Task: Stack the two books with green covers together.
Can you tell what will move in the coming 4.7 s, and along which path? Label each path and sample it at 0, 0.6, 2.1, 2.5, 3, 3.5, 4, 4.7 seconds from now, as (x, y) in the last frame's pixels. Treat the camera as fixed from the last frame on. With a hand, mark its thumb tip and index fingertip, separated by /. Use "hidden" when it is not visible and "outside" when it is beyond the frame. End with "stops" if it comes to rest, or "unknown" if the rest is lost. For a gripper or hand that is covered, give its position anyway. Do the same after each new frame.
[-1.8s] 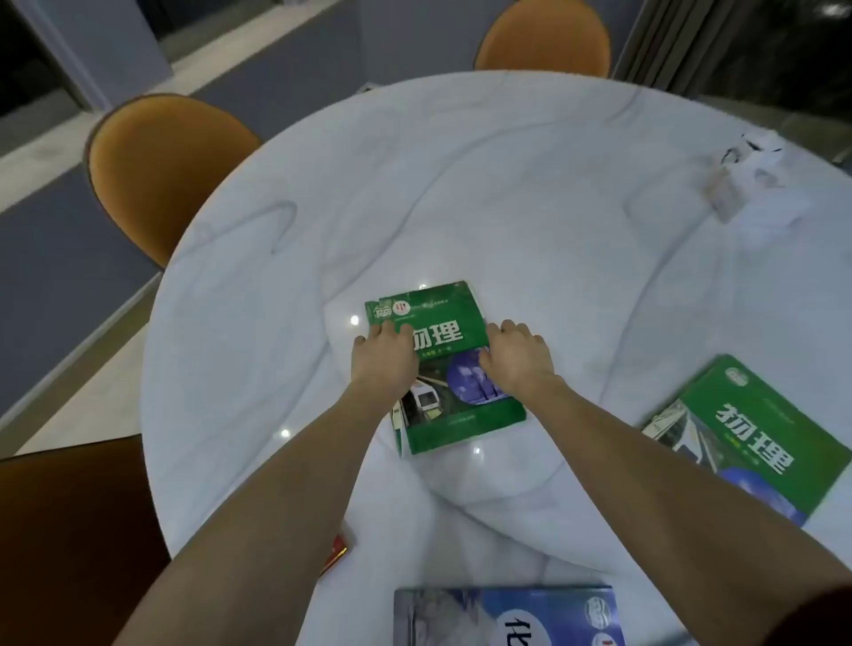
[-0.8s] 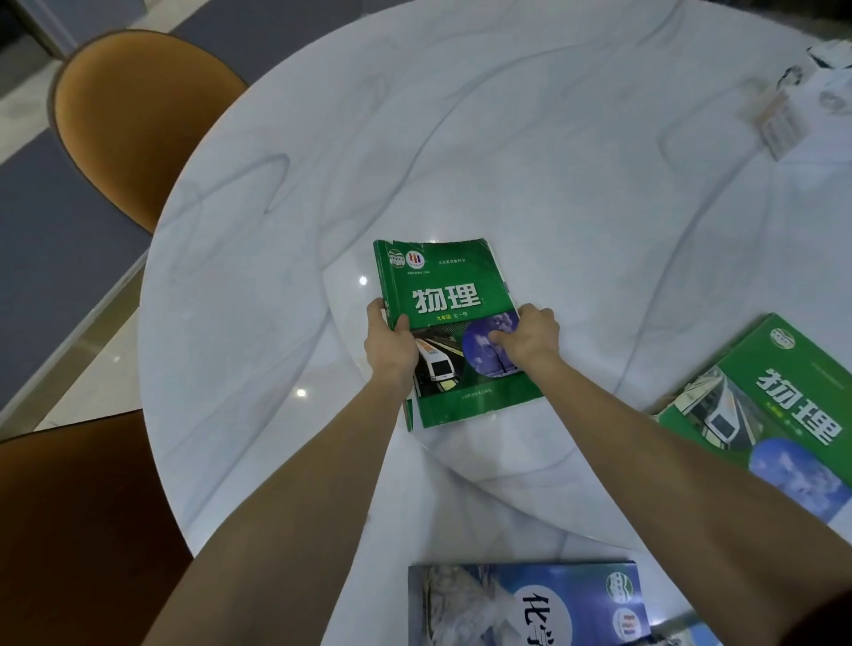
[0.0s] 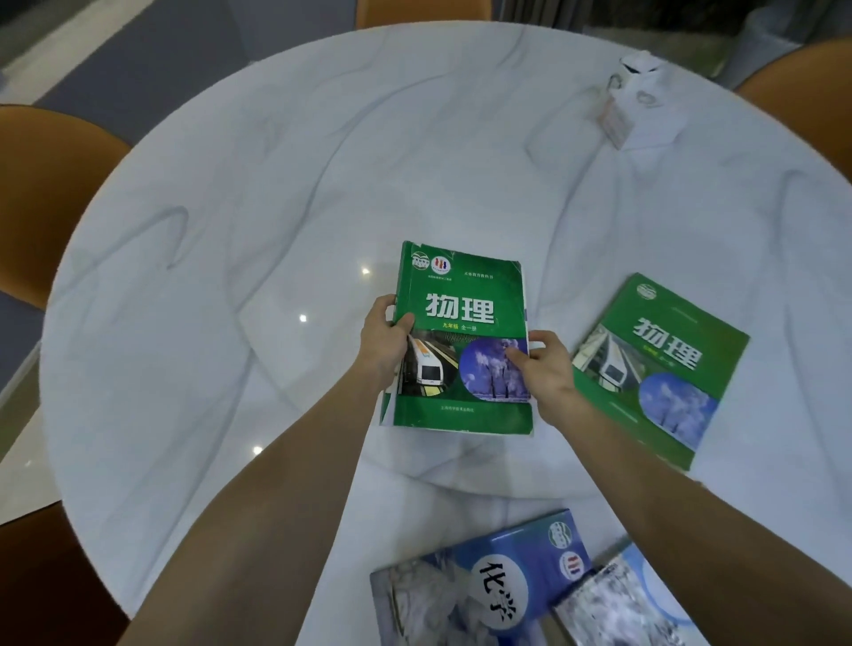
worn dark green physics book: (461, 340) (474, 363) (469, 357) (469, 357) (469, 357) (469, 357) (469, 357) hidden
lighter green physics book: (655, 369) (655, 369) (655, 369) (656, 366) (662, 365) (633, 346) (502, 338) (473, 359)
left hand: (407, 318)/(402, 303) (420, 340)/(411, 326) (610, 337)/(611, 320) (619, 335)/(592, 330) (613, 332)/(614, 325) (567, 319)/(564, 311) (437, 328)/(434, 321) (412, 358)/(409, 363)
right hand: (509, 351)/(522, 341) (525, 368)/(535, 355) (700, 386)/(708, 380) (694, 388)/(715, 393) (697, 396)/(711, 408) (683, 370)/(690, 367) (556, 347)/(565, 336) (527, 360)/(527, 361)

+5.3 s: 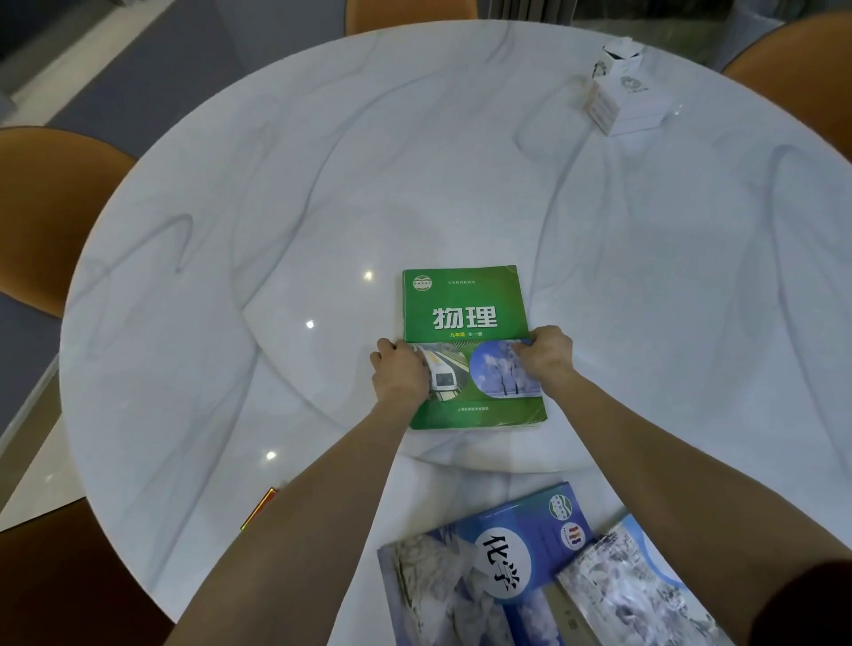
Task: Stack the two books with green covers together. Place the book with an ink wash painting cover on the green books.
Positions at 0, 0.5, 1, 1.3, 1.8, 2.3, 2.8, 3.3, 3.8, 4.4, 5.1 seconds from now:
book with ink wash painting cover: (639, 590) (639, 590) (639, 590) (639, 590) (657, 566) (667, 567) (658, 512) (571, 394) (485, 339) (470, 342) (471, 344)
left hand: (411, 355)/(401, 351) (450, 345)/(443, 338) (603, 427)/(596, 406) (633, 488)/(628, 465) (647, 535)/(624, 516) (646, 532)/(653, 527) (617, 477)/(622, 469) (505, 380)/(508, 373) (416, 339)/(416, 334) (407, 341)/(411, 350) (409, 352)/(405, 352)
right hand: (517, 343)/(523, 352) (551, 355)/(557, 350) (670, 455)/(670, 450) (730, 553)/(731, 547) outside outside (755, 609)/(774, 586) (651, 436)/(659, 410) (543, 350)/(546, 327) (526, 346)/(525, 327) (528, 353)/(527, 354)

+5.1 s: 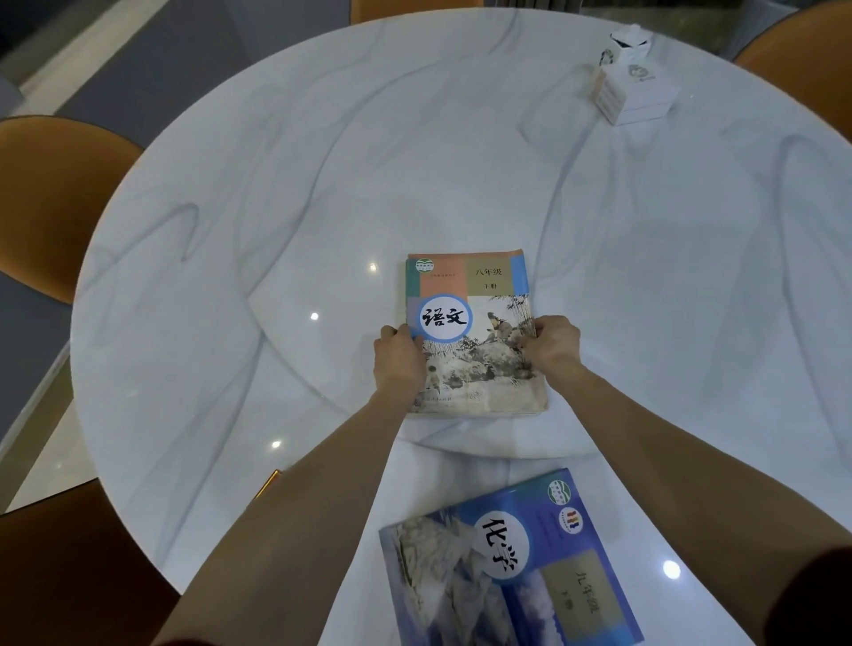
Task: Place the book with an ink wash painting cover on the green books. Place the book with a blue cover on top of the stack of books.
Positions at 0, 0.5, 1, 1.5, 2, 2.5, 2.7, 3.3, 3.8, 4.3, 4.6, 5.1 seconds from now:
blue chemistry book: (506, 573) (506, 573) (506, 573) (506, 573) (503, 581) (518, 581) (529, 571) (519, 455) (490, 351) (477, 327) stops
left hand: (412, 340)/(407, 339) (430, 347)/(422, 334) (497, 426)/(490, 409) (496, 505)/(484, 481) (494, 516)/(477, 497) (507, 512)/(519, 507) (505, 496)/(514, 492) (465, 396)/(469, 389) (425, 323)/(425, 319) (415, 312)/(415, 302) (416, 318)/(412, 315) (411, 324)/(408, 326)
right hand: (529, 341)/(529, 343) (536, 352)/(545, 349) (577, 459)/(578, 446) (588, 598)/(592, 599) outside outside (586, 642)/(605, 640) (606, 475)/(607, 465) (559, 337)/(558, 328) (535, 307)/(533, 301) (538, 308)/(533, 308) (533, 314)/(533, 320)

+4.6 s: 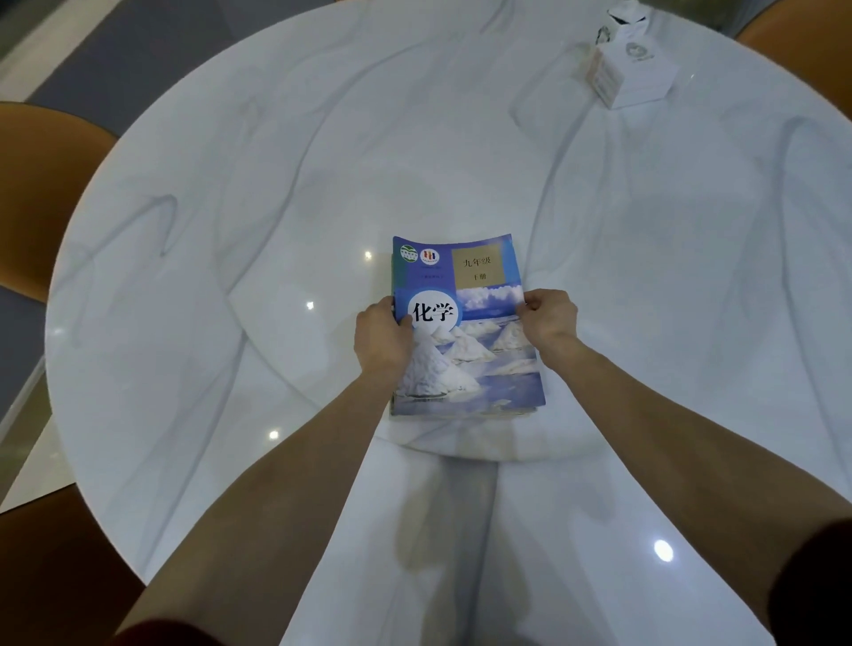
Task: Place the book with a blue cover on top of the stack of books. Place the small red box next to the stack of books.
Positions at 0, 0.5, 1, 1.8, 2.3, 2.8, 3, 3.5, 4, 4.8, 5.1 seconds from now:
small red box: (267, 518) (267, 518) (267, 518) (267, 518) (267, 518) (268, 519) (268, 515) (311, 464) (502, 427) (836, 403) (842, 380)
left hand: (401, 316)/(398, 312) (397, 322)/(394, 324) (396, 318)/(389, 312) (281, 401)/(279, 377) (252, 506)/(218, 474) (298, 537)/(259, 491) (295, 538)/(259, 484) (342, 489)/(310, 413) (521, 466)/(502, 374) (831, 437)/(825, 359) (837, 411)/(829, 346)
right hand: (528, 304)/(523, 304) (524, 310)/(524, 316) (525, 310)/(533, 310) (359, 360)/(367, 346) (283, 453)/(291, 443) (277, 504)/(287, 491) (279, 505)/(284, 490) (332, 450)/(334, 425) (517, 424)/(517, 401) (846, 404)/(832, 384) outside/(840, 373)

